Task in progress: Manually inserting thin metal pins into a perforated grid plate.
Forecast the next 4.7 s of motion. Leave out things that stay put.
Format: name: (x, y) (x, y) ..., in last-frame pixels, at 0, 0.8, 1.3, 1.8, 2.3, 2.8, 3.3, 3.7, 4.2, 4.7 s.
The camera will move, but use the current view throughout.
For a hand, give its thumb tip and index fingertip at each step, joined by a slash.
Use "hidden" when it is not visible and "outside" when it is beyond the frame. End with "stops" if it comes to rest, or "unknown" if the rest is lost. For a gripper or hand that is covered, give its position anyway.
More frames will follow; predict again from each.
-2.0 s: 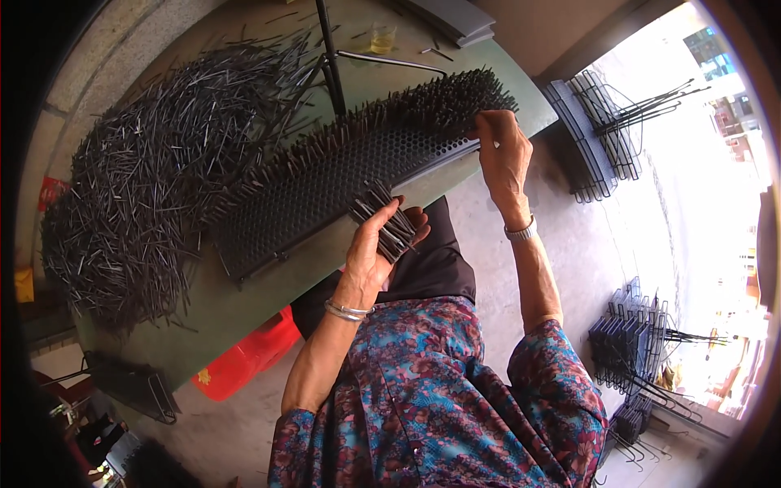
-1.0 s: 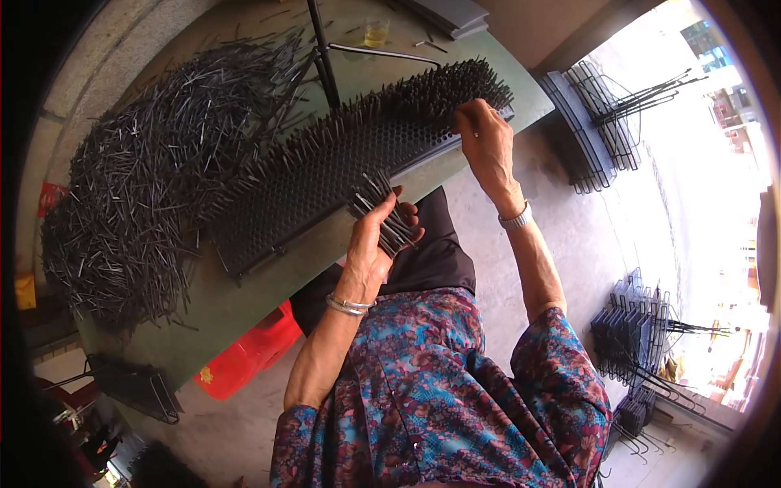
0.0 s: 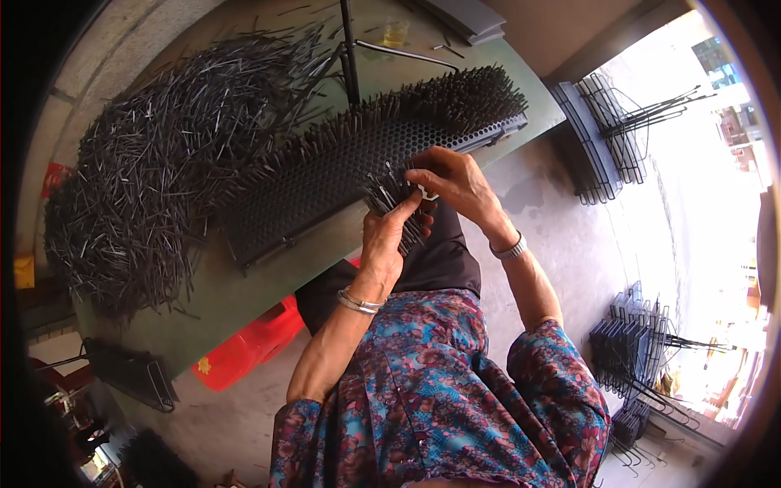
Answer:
left hand: (417, 190)/(421, 193) (403, 189)/(409, 189) (404, 191)/(409, 191) (400, 190)/(405, 188) (396, 193)/(407, 191) (396, 194)/(406, 189) (394, 195)/(405, 194) (396, 196)/(404, 195) (398, 190)/(409, 190) (401, 192)/(409, 189)
right hand: (415, 173)/(418, 162) (410, 169)/(404, 164) (411, 167)/(407, 169) (419, 164)/(416, 166) (455, 95)/(457, 92) (452, 97)/(453, 93) (448, 98)/(450, 95) (447, 101)/(447, 98) (428, 102)/(432, 99) (439, 102)/(441, 99)

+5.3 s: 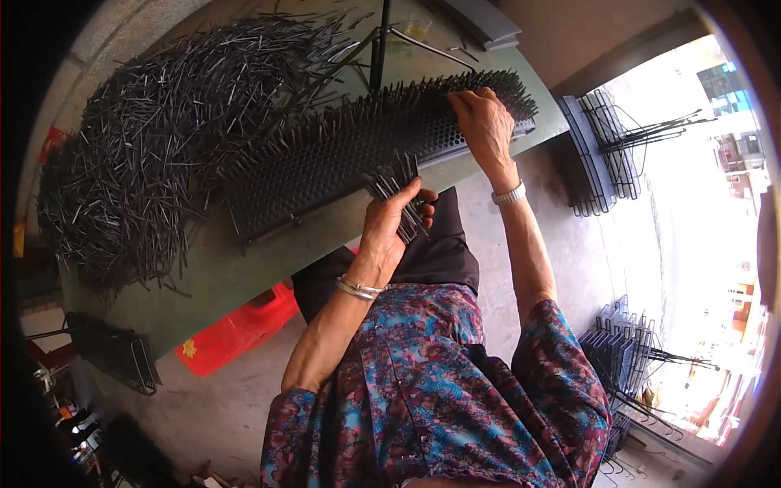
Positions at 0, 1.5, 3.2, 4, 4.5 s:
right hand: (452, 100)/(453, 96) (448, 101)/(460, 99) (466, 114)/(467, 107) (459, 113)/(462, 108) (449, 128)/(453, 115)

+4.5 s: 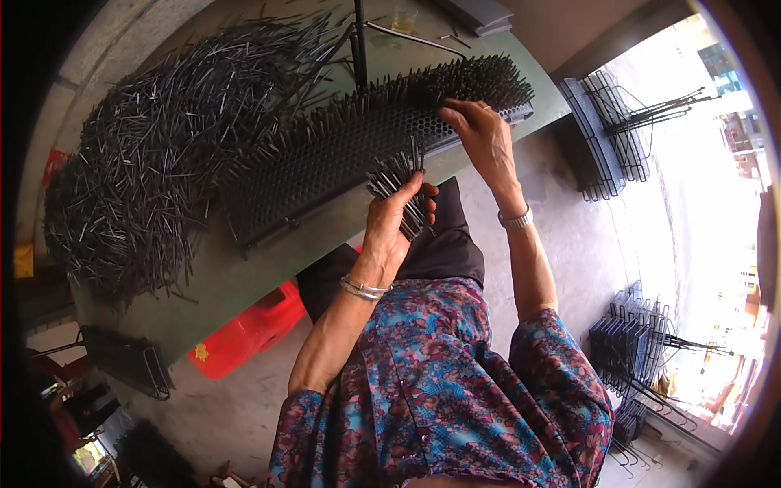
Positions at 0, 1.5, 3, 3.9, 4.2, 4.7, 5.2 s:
right hand: (441, 118)/(444, 105) (496, 102)/(497, 101) (484, 105)/(487, 99) (480, 99)/(482, 97) (479, 100)/(481, 96) (470, 107)/(468, 102) (467, 109)/(467, 102)

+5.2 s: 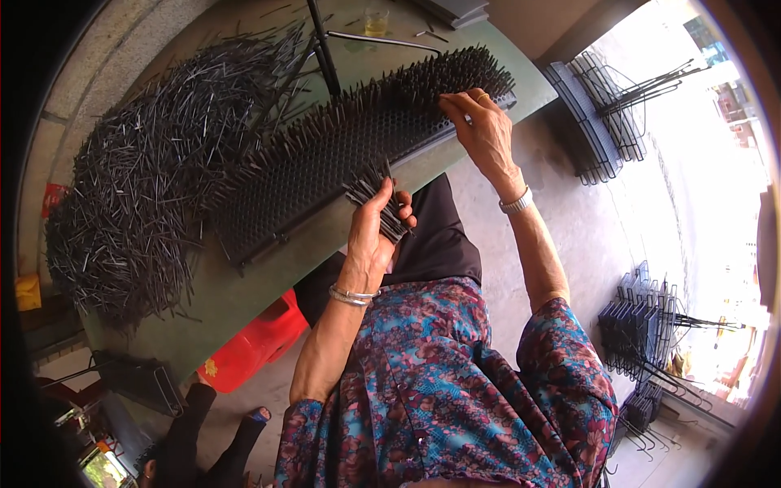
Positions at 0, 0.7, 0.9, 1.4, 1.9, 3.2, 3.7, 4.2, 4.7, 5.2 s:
right hand: (446, 106)/(445, 99) (423, 121)/(429, 109) (398, 153)/(399, 151) (424, 114)/(425, 114) (416, 87)/(418, 84) (389, 153)/(388, 152) (436, 86)/(438, 83) (433, 88)/(432, 81) (428, 92)/(424, 85) (430, 86)/(425, 80)

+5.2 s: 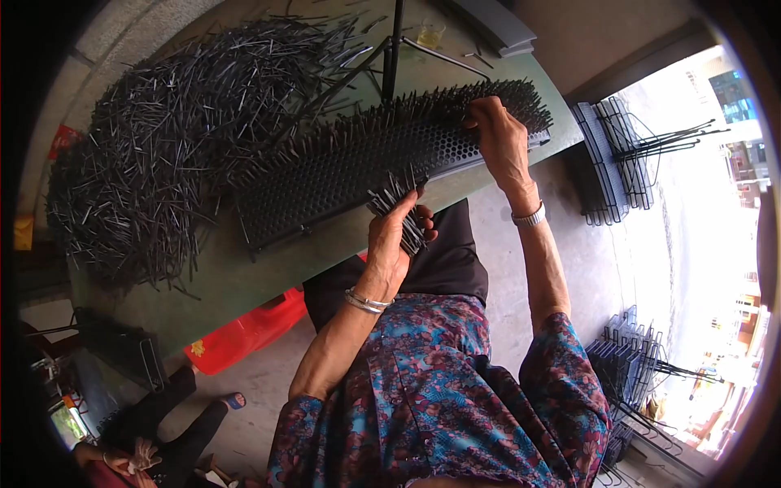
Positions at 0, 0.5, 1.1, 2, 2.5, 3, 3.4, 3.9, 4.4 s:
left hand: (413, 192)/(422, 192) (414, 193)/(423, 193) (419, 192)/(426, 191) (430, 195)/(437, 201) (416, 192)/(428, 193) (412, 192)/(421, 192) (417, 192)/(425, 193) (422, 194)/(430, 195) (437, 202)/(442, 201)
right hand: (479, 110)/(476, 104) (466, 117)/(464, 109) (461, 122)/(465, 111) (443, 173)/(439, 174) (494, 121)/(496, 122) (492, 118)/(496, 118) (477, 122)/(479, 120) (463, 135)/(464, 130) (444, 179)/(443, 181)

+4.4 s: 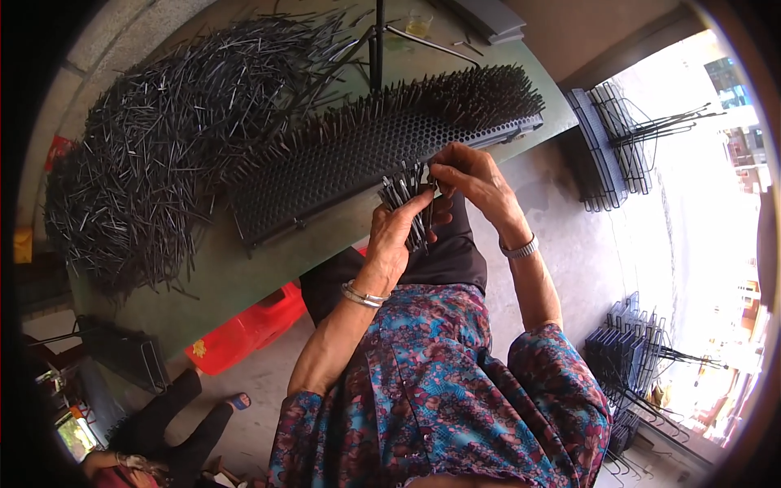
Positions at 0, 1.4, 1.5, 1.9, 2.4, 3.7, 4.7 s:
bundle of thin dark metal pins: (406, 205) (396, 205) (398, 203) (403, 203) (405, 203) (397, 204) (391, 200)
left hand: (429, 190)/(435, 189) (406, 182)/(413, 181) (410, 182)/(416, 183) (421, 183)/(422, 189) (422, 184)/(428, 185) (414, 183)/(418, 181) (398, 178)/(408, 180)
right hand: (436, 166)/(435, 169) (478, 120)/(481, 117) (476, 118)/(479, 114) (475, 115)/(481, 113) (470, 113)/(476, 110) (486, 126)/(488, 123) (462, 98)/(468, 94)

